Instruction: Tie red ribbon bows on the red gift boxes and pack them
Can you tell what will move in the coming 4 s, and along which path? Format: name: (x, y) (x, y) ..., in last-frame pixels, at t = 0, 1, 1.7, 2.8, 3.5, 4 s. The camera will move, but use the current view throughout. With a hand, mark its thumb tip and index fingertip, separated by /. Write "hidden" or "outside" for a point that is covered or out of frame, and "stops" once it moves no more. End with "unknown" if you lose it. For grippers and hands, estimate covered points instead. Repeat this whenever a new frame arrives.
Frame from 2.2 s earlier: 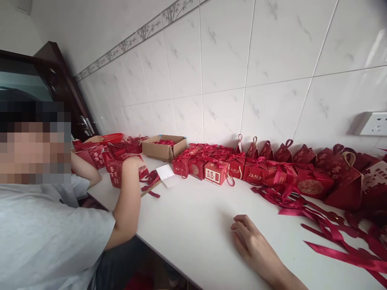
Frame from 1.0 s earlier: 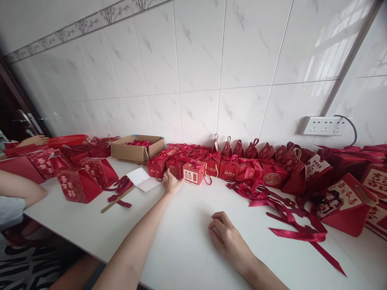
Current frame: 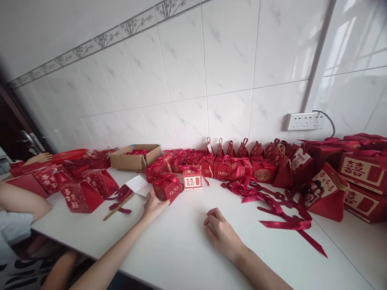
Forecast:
red hexagonal gift box with ribbon bow and cord handle: (168, 188) (226, 194) (233, 207) (223, 198) (230, 201) (227, 200)
left hand: (168, 199)/(157, 188) (230, 216)/(215, 188) (223, 226)/(227, 198) (218, 216)/(214, 185) (221, 211)/(221, 187) (221, 212)/(215, 183)
right hand: (210, 228)/(204, 229) (234, 206)/(243, 191) (245, 195)/(256, 210) (243, 206)/(252, 221) (239, 206)/(241, 202) (240, 202)/(251, 211)

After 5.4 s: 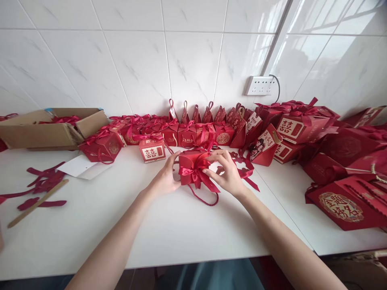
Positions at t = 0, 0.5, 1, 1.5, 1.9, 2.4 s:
left hand: (186, 180)/(181, 151) (187, 182)/(182, 152) (186, 168)/(182, 171) (180, 164)/(177, 170) stops
right hand: (204, 169)/(207, 162) (204, 168)/(211, 173) (202, 168)/(207, 174) (206, 164)/(211, 173) stops

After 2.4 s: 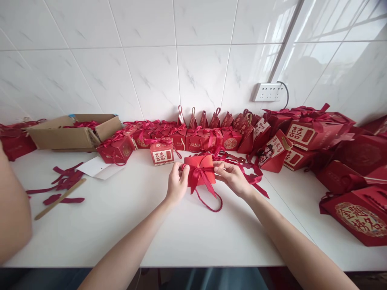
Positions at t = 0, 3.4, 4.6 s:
left hand: (189, 165)/(185, 172) (195, 172)/(183, 158) (195, 171)/(184, 158)
right hand: (215, 168)/(220, 175) (182, 204)/(191, 212) (202, 185)/(215, 196)

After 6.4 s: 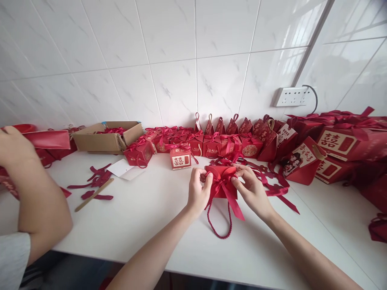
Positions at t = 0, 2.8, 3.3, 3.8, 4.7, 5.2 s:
red hexagonal gift box with ribbon bow and cord handle: (221, 181) (219, 183) (220, 179) (220, 179) (218, 180) (215, 176)
left hand: (210, 174)/(208, 178) (206, 171)/(204, 178) (206, 170)/(204, 176) (210, 172)/(203, 172) (220, 182)/(206, 165) (218, 174)/(207, 164)

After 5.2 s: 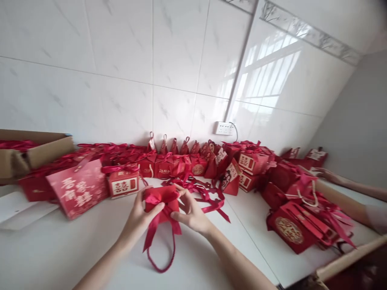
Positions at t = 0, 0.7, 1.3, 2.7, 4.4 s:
red hexagonal gift box with ribbon bow and cord handle: (161, 202) (163, 203) (162, 205) (164, 205) (167, 207)
right hand: (171, 216)/(178, 202) (199, 185)/(207, 172) (202, 188)/(200, 174) unknown

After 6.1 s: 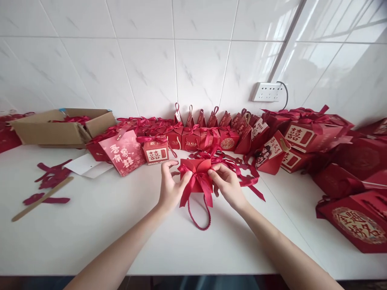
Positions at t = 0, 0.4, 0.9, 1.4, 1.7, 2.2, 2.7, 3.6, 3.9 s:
left hand: (189, 171)/(178, 163) (182, 169)/(181, 174) (183, 168)/(181, 175) (193, 174)/(185, 172) (192, 171)/(186, 171) (188, 170)/(183, 168) (186, 166)/(183, 168) (184, 167)/(183, 173) (190, 175)/(190, 176)
right hand: (209, 169)/(211, 176) (210, 168)/(212, 176) (210, 168)/(213, 175) (211, 167)/(213, 175) (213, 165)/(215, 173) (214, 165)/(216, 173) (210, 168)/(214, 176) (203, 194)/(210, 155) (202, 191)/(209, 153)

